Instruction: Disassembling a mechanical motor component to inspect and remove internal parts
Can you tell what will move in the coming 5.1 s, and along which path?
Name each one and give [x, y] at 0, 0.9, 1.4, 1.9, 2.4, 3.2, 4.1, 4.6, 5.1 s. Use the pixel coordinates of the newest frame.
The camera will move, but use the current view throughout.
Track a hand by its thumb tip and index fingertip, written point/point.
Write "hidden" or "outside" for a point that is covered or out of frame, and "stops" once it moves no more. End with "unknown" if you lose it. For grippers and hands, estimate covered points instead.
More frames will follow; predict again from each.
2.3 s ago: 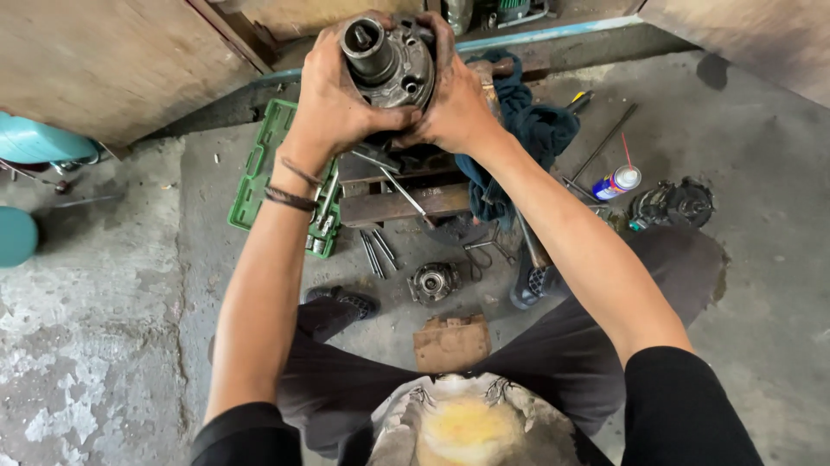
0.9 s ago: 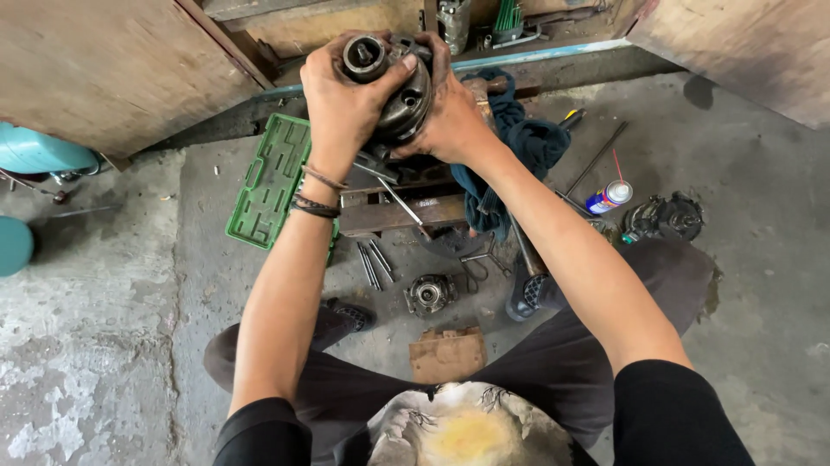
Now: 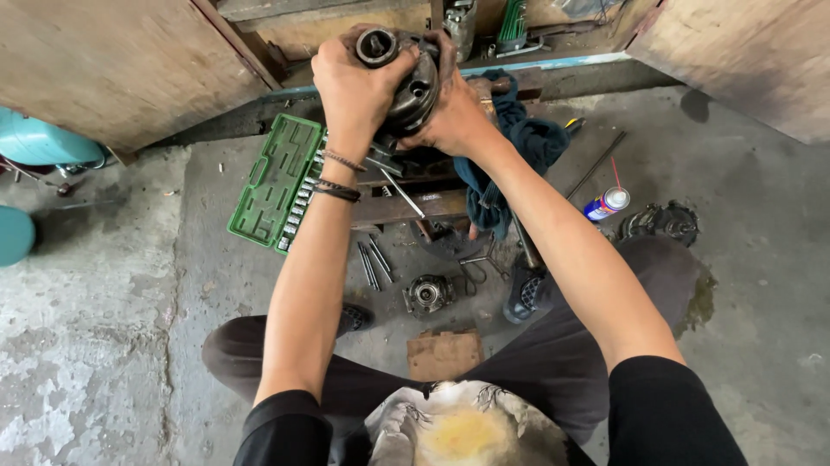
round metal housing cover with tubular neck: [397, 75] [408, 75] [422, 79] [433, 88] [427, 89] [427, 98] [444, 80] [452, 56] [450, 81]
cylindrical metal motor body with shaft: [405, 129] [410, 133] [430, 132] [436, 139] [430, 138] [428, 148] [451, 130] [451, 109] [456, 126]
left hand: [411, 52]/[386, 42] [438, 155]/[370, 63] [469, 155]/[385, 83] [469, 163]/[399, 84] [467, 159]/[396, 84] [463, 173]/[386, 105] [485, 152]/[401, 78] [483, 135]/[404, 57] [484, 154]/[410, 65]
right hand: [398, 145]/[429, 32] [409, 136]/[418, 39] [397, 88]/[406, 59] [418, 97]/[423, 74] [405, 89]/[416, 69] [408, 111]/[413, 90] [442, 93]/[434, 65] [454, 60]/[446, 37] [453, 98]/[437, 65]

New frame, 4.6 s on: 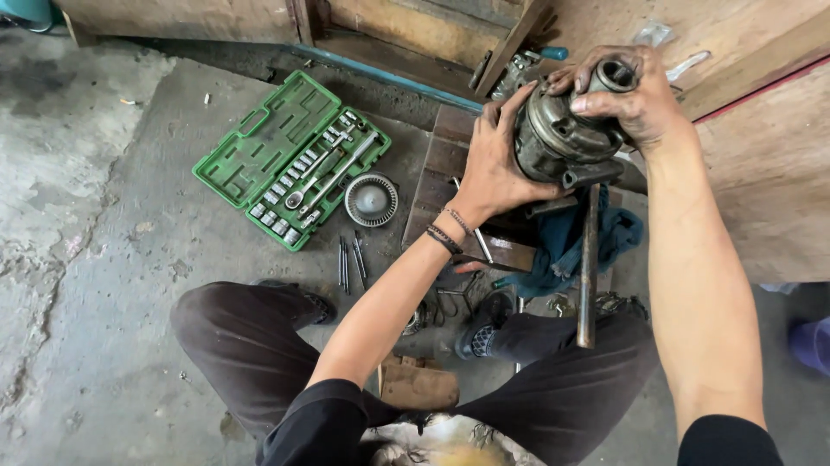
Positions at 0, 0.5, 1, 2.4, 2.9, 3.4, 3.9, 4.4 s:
round metal housing cover with tubular neck: [584, 109] [582, 133] [563, 127] stops
cylindrical metal motor body with shaft: [550, 153] [546, 169] [523, 175] [540, 171] [541, 168] [541, 171] [542, 175] [533, 179]
claw hammer: [590, 236] [590, 236] [590, 236] [701, 187] [654, 209] [650, 202] [645, 179] [602, 226]
left hand: [558, 186]/[533, 85] [549, 203]/[537, 96] [513, 13]/outside [556, 205]/[499, 134] [559, 203]/[502, 134] [559, 205]/[502, 135] [599, 209]/[507, 123] [581, 186]/[501, 123]
right hand: [579, 111]/[581, 88] [569, 147]/[573, 112] [698, 76]/[677, 71] [690, 225]/[686, 222] [667, 246]/[665, 239] [657, 246]/[653, 230] [644, 223]/[638, 218] [592, 253]/[599, 226]

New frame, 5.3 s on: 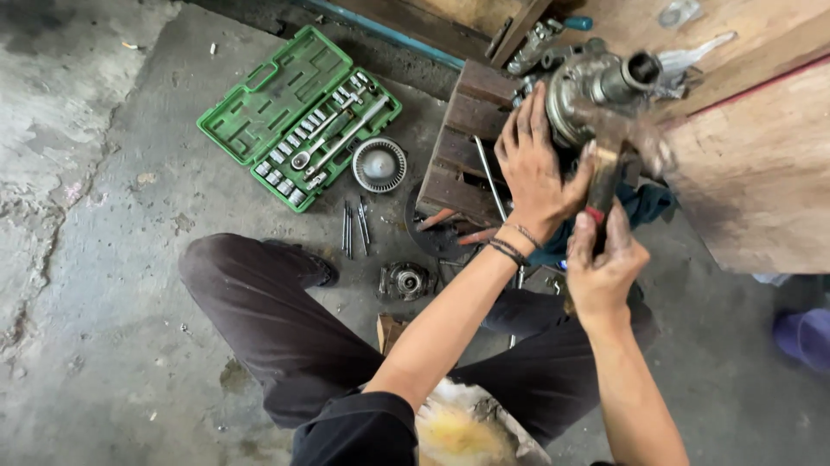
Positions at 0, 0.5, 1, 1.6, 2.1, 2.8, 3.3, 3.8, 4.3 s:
round metal housing cover with tubular neck: [597, 93] [597, 93] [605, 94] [616, 94] [590, 91] [596, 88] [593, 82] [615, 53] [622, 41]
cylindrical metal motor body with shaft: [565, 140] [578, 148] [587, 147] [587, 147] [587, 147] [587, 147] [581, 138] [579, 128] [559, 111]
claw hammer: [602, 192] [658, 199] [734, 176] [703, 176] [657, 173] [649, 196] stops
right hand: [587, 223]/[600, 196] [632, 223]/[629, 224] [703, 208]/[700, 203] [676, 211]/[686, 187] [625, 197]/[644, 177] [545, 176]/[636, 93] [531, 155]/[605, 107] [528, 145]/[593, 107] [515, 148]/[592, 101]

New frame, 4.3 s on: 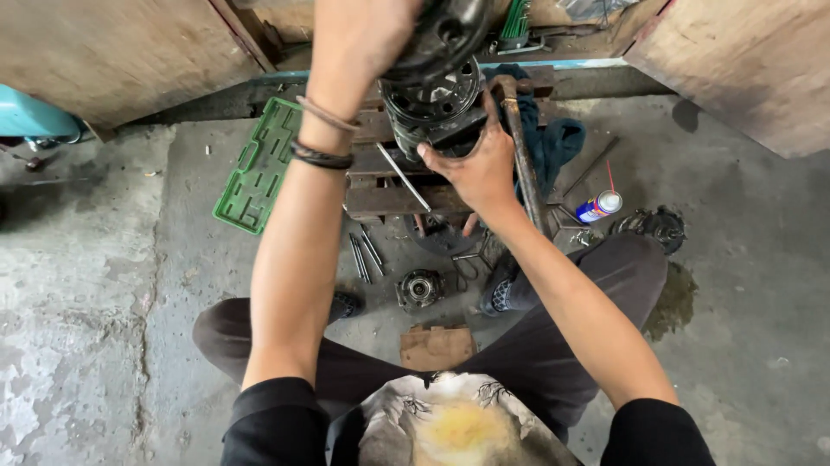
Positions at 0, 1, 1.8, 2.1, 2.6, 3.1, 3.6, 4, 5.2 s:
round metal housing cover with tubular neck: [434, 31] [422, 102] [415, 127] [415, 131] [425, 132] [461, 22] outside outside [459, 9]
cylindrical metal motor body with shaft: [434, 109] hidden [409, 45] [409, 45] [409, 45] [409, 45] [436, 99] [427, 95] [358, 154]
left hand: outside [416, 51]/[434, 25] [413, 69]/[443, 51] [410, 69]/[447, 58] [403, 54]/[462, 66] [323, 18]/[405, 4] [492, 137]/[385, 87] [476, 140]/[389, 64] [439, 52]/outside
right hand: [419, 154]/[471, 83] [485, 78]/[504, 67] [457, 103]/[457, 55] [457, 108]/[457, 60] [455, 128]/[451, 57] [485, 29]/outside [516, 6]/outside [510, 1]/outside [477, 22]/outside

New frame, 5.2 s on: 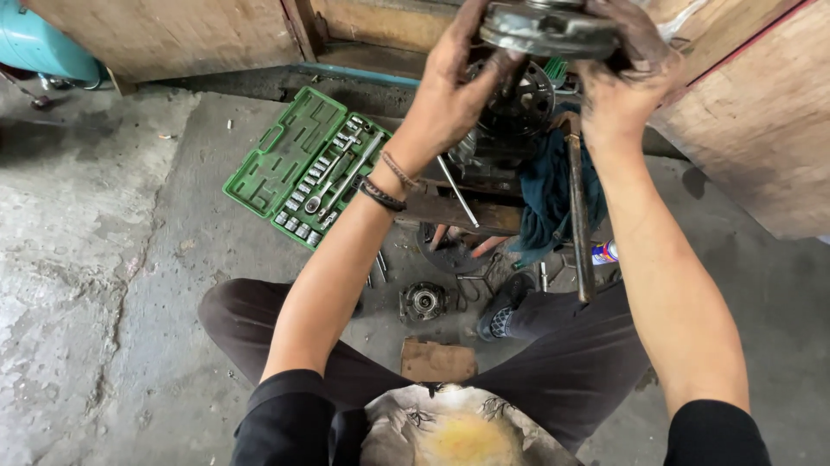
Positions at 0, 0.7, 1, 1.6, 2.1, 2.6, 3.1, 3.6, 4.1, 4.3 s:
round metal housing cover with tubular neck: [547, 26] [535, 29] [531, 26] [524, 24] [519, 38] [511, 63] [511, 73] stops
left hand: [515, 61]/outside [482, 40]/[491, 5] [477, 36]/[477, 12] [466, 36]/[472, 4] [459, 52]/[479, 8] [460, 57]/[492, 13] [457, 71]/[494, 26] [455, 84]/[489, 29] [512, 121]/[478, 33] [510, 127]/[484, 35]
right hand: [560, 41]/[593, 3] [558, 30]/[583, 4] [558, 23]/outside [548, 45]/[553, 14] [540, 64]/[557, 12] [544, 94]/[540, 45] [533, 120]/[540, 63] [538, 121]/[541, 63] [507, 119]/[544, 28] [510, 127]/[530, 40]

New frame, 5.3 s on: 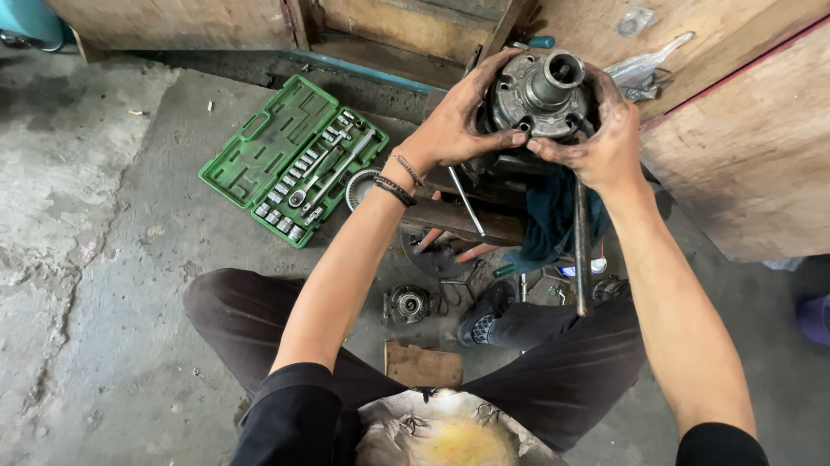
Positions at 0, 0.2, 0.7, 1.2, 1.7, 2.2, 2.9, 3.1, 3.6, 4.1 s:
left hand: [524, 140]/[521, 51] [522, 138]/[520, 49] [526, 137]/[522, 48] [526, 145]/[516, 43] [523, 136]/[519, 49] [520, 140]/[520, 54] [518, 143]/[515, 55] [521, 146]/[518, 55] [508, 143]/[496, 74] [509, 144]/[499, 76]
right hand: [527, 145]/[561, 68] [525, 144]/[560, 69] [532, 141]/[562, 67] [536, 132]/[563, 62] [530, 137]/[563, 61] [530, 139]/[559, 74] [522, 144]/[553, 77] [533, 146]/[567, 71] [513, 103]/[533, 65] [521, 103]/[529, 68]

